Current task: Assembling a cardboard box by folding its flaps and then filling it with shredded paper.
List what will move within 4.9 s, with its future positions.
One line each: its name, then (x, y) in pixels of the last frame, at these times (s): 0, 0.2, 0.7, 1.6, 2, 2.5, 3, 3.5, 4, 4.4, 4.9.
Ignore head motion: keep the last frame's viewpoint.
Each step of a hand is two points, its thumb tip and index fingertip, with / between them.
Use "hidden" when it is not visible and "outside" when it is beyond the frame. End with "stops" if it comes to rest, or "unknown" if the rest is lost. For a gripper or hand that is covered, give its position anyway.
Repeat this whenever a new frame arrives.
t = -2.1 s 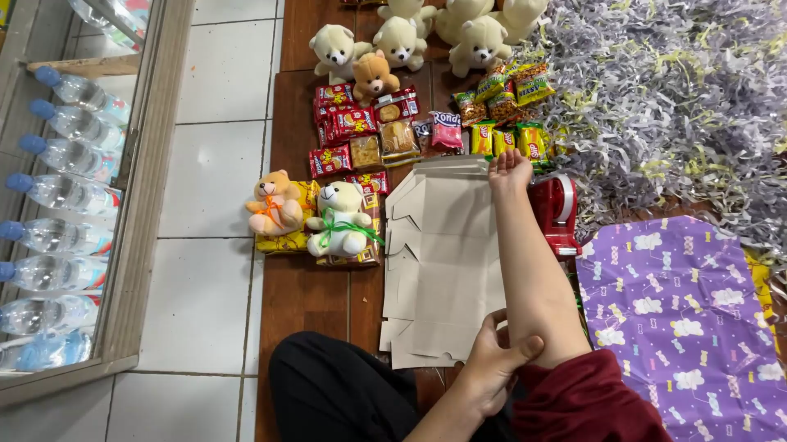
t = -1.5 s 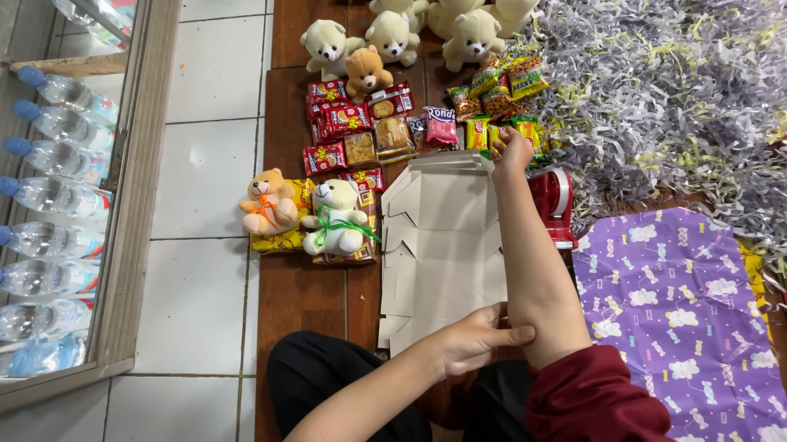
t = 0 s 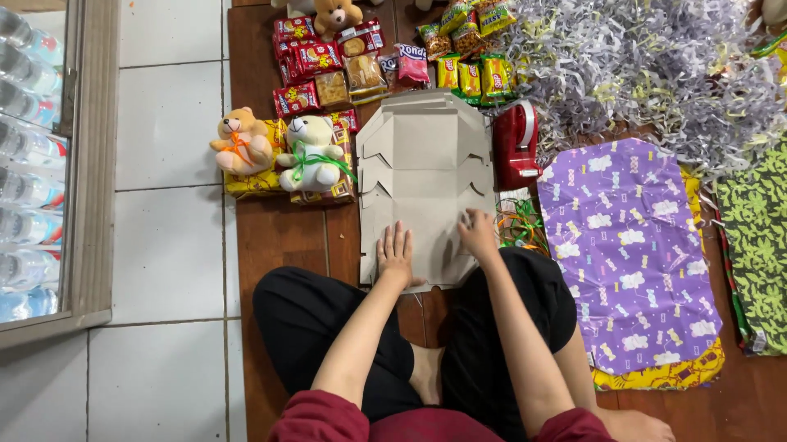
left hand: (425, 277)/(407, 231) (426, 274)/(409, 240) (428, 276)/(410, 242) (415, 305)/(411, 236) (415, 305)/(413, 237) (404, 302)/(412, 237) (405, 309)/(415, 242) (407, 313)/(414, 246) (406, 314)/(414, 246) (429, 306)/(413, 247) (431, 287)/(410, 244)
right hand: (459, 225)/(468, 211) (461, 246)/(474, 223) (482, 257)/(483, 247) (463, 252)/(458, 237) (480, 266)/(480, 258) (443, 262)/(455, 273) (451, 280)/(441, 240) (436, 296)/(430, 230) (433, 298)/(431, 227) (430, 294)/(431, 228) (426, 286)/(427, 232)

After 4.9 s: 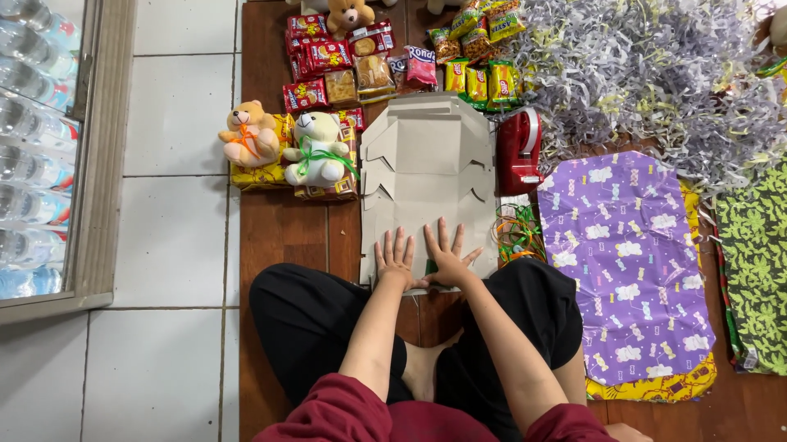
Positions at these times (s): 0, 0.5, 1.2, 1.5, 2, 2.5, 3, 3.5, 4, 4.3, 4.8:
left hand: (428, 281)/(410, 237) (426, 283)/(409, 238) (425, 269)/(406, 238) (420, 271)/(407, 235) (426, 266)/(407, 235) (426, 267)/(408, 236) (424, 268)/(407, 235) (421, 265)/(411, 236) (385, 243)/(366, 221) (395, 248)/(378, 221) (408, 251)/(387, 219)
right hand: (423, 280)/(427, 226) (423, 280)/(426, 227) (423, 284)/(427, 225) (420, 271)/(425, 229) (475, 237)/(485, 223) (473, 232)/(484, 216) (435, 232)/(438, 228) (429, 234)/(441, 213) stops

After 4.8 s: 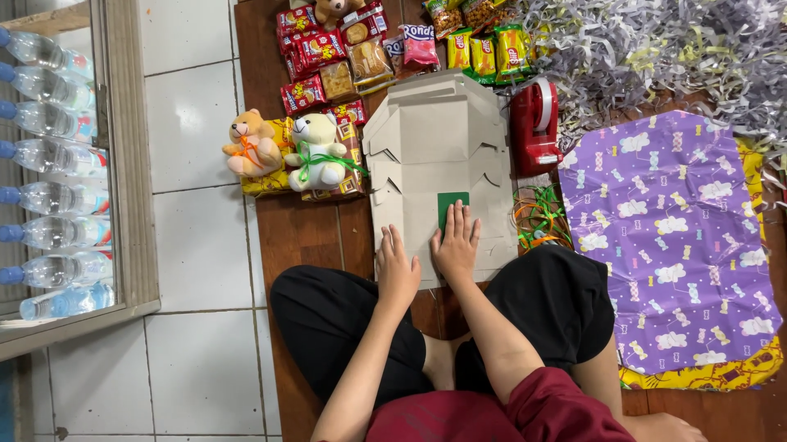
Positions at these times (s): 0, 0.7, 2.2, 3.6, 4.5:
left hand: (414, 257)/(390, 225) (397, 257)/(375, 235) (381, 270)/(388, 262) (393, 274)/(386, 267) (416, 279)/(412, 268)
right hand: (439, 231)/(451, 205) (438, 233)/(450, 207) (443, 232)/(425, 215) stops

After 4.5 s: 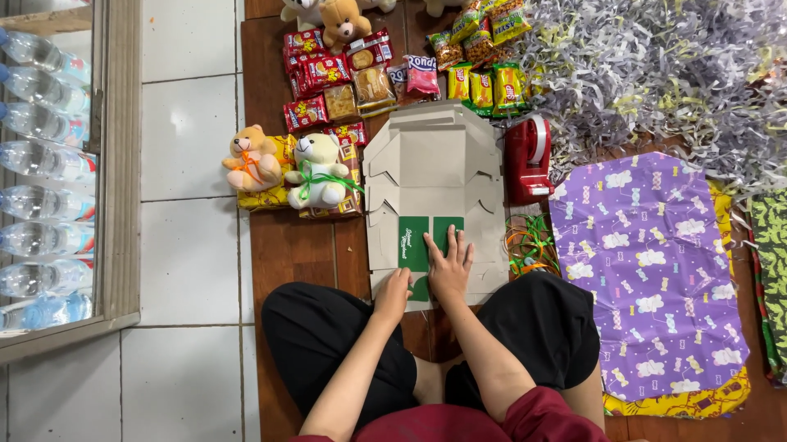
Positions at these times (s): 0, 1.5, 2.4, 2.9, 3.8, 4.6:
left hand: (410, 293)/(407, 282) (438, 293)/(416, 242) (444, 296)/(419, 245) (445, 294)/(420, 247) (446, 294)/(422, 243) (441, 270)/(422, 238)
right hand: (438, 252)/(423, 234) (449, 233)/(450, 218) (447, 216)/(450, 197) (447, 221)/(447, 197) (428, 223)/(449, 201) (431, 222)/(452, 198)

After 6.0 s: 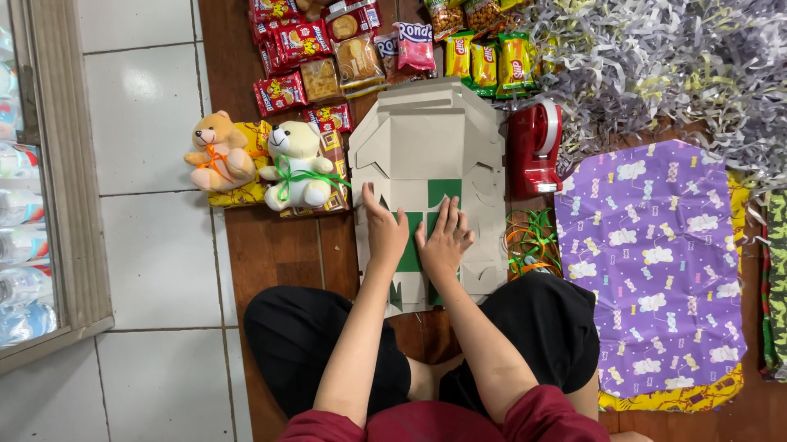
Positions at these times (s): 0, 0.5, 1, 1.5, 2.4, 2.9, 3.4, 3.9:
left hand: (399, 212)/(366, 184) (411, 223)/(410, 197) (414, 225)/(415, 197) (413, 225)/(415, 196) (414, 225)/(415, 197) (413, 225)/(414, 196) (410, 225)/(414, 198) (419, 228)/(417, 197)
right hand: (423, 223)/(446, 198) (426, 224)/(446, 202) (430, 224)/(447, 204) (467, 182)/(497, 168) (451, 138)/(458, 116) (457, 168)/(451, 151) (430, 221)/(437, 194) (424, 232)/(431, 208)

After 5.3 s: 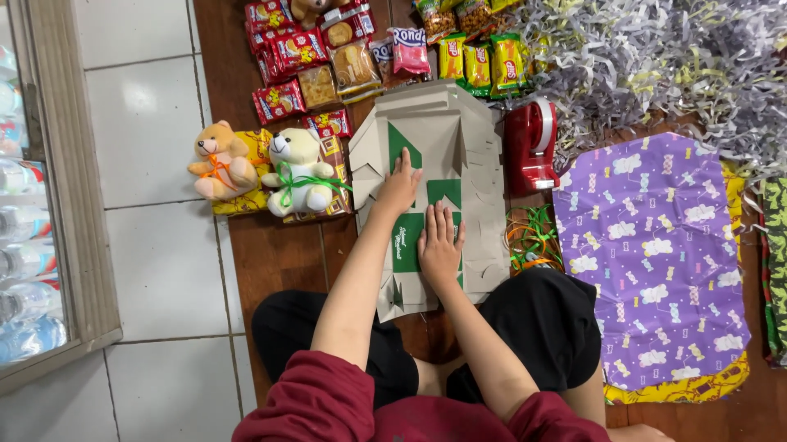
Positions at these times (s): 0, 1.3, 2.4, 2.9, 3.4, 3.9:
cardboard box blank with green outside: (425, 206) (436, 224) (427, 251) (421, 250) (437, 256) (424, 259)
left hand: (419, 170)/(405, 151) (404, 194)/(392, 188) (388, 211)/(373, 207) (390, 287)/(387, 278) (402, 286)/(399, 266) (394, 302)/(377, 271)
right hand: (424, 231)/(429, 206) (477, 179)/(476, 175) (451, 278)/(447, 243) (464, 284)/(465, 260) (462, 289)/(466, 279) (462, 298)/(478, 263)

